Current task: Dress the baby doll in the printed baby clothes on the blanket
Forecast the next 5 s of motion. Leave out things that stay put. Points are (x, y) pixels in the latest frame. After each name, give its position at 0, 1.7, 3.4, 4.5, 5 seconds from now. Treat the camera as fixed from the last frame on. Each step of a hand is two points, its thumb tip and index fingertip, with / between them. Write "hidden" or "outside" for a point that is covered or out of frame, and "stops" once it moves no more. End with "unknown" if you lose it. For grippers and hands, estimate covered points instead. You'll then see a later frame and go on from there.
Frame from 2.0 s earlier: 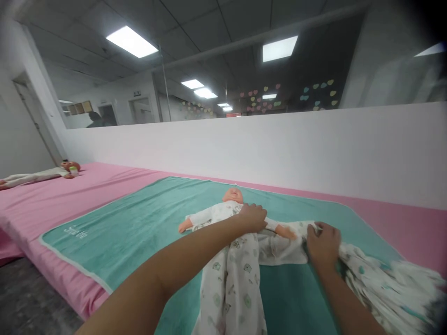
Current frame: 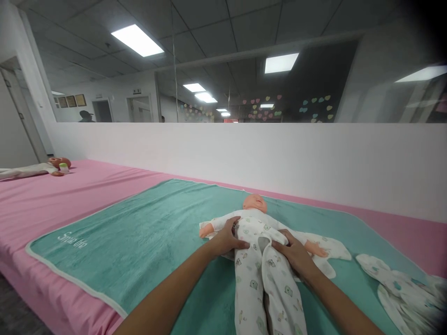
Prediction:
white baby pants with pale green print: (265, 279) (262, 277) outside outside hidden
left hand: (250, 247)/(239, 218) (246, 267)/(231, 259) outside outside unknown
right hand: (272, 239)/(271, 235) (280, 260)/(275, 258) outside unknown

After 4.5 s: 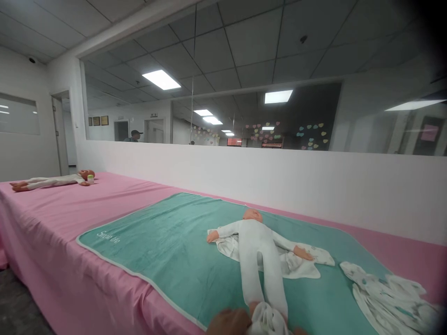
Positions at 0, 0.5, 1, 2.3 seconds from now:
white baby pants with pale green print: (267, 321) outside outside outside

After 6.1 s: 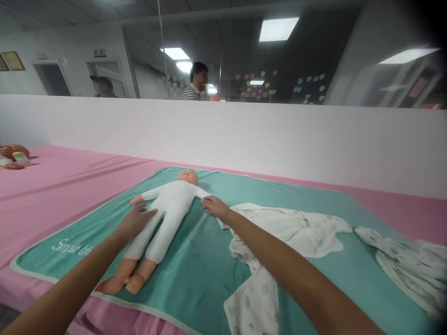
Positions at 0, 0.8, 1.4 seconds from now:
baby doll with white cloth body: (170, 204) (192, 208) (192, 208)
white baby shirt with pale green print: (293, 230) (272, 227) (305, 243)
left hand: (157, 209)/(152, 202) (251, 212)/(247, 210) (414, 233)/(388, 213)
right hand: (202, 200)/(203, 200) (332, 233)/(332, 231) (370, 236)/(350, 213)

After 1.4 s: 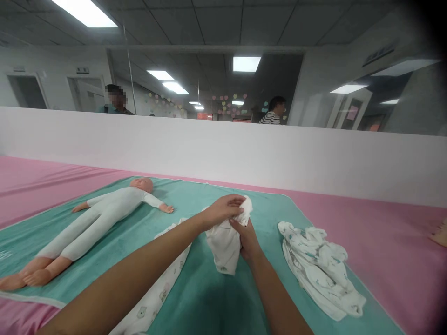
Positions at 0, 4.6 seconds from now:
white baby shirt with teal print: (320, 272) (234, 255)
left hand: (246, 211)/(248, 201) (237, 249)/(239, 232)
right hand: (234, 218)/(238, 205) (243, 222)/(237, 225)

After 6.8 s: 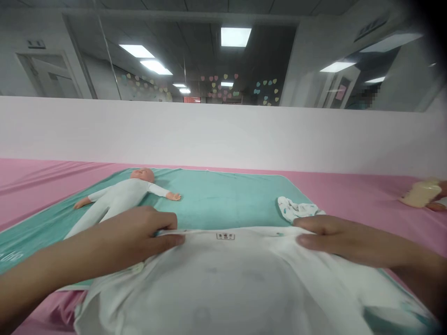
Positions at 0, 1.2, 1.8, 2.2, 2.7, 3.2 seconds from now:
white baby shirt with teal print: (227, 284) (224, 206) (222, 205) (222, 204) (221, 209) (221, 209)
left hand: (178, 238)/(162, 243) (210, 196)/(211, 190) (200, 216)/(208, 216) (207, 218)/(203, 225) (178, 198)/(174, 198) (176, 193)/(175, 187)

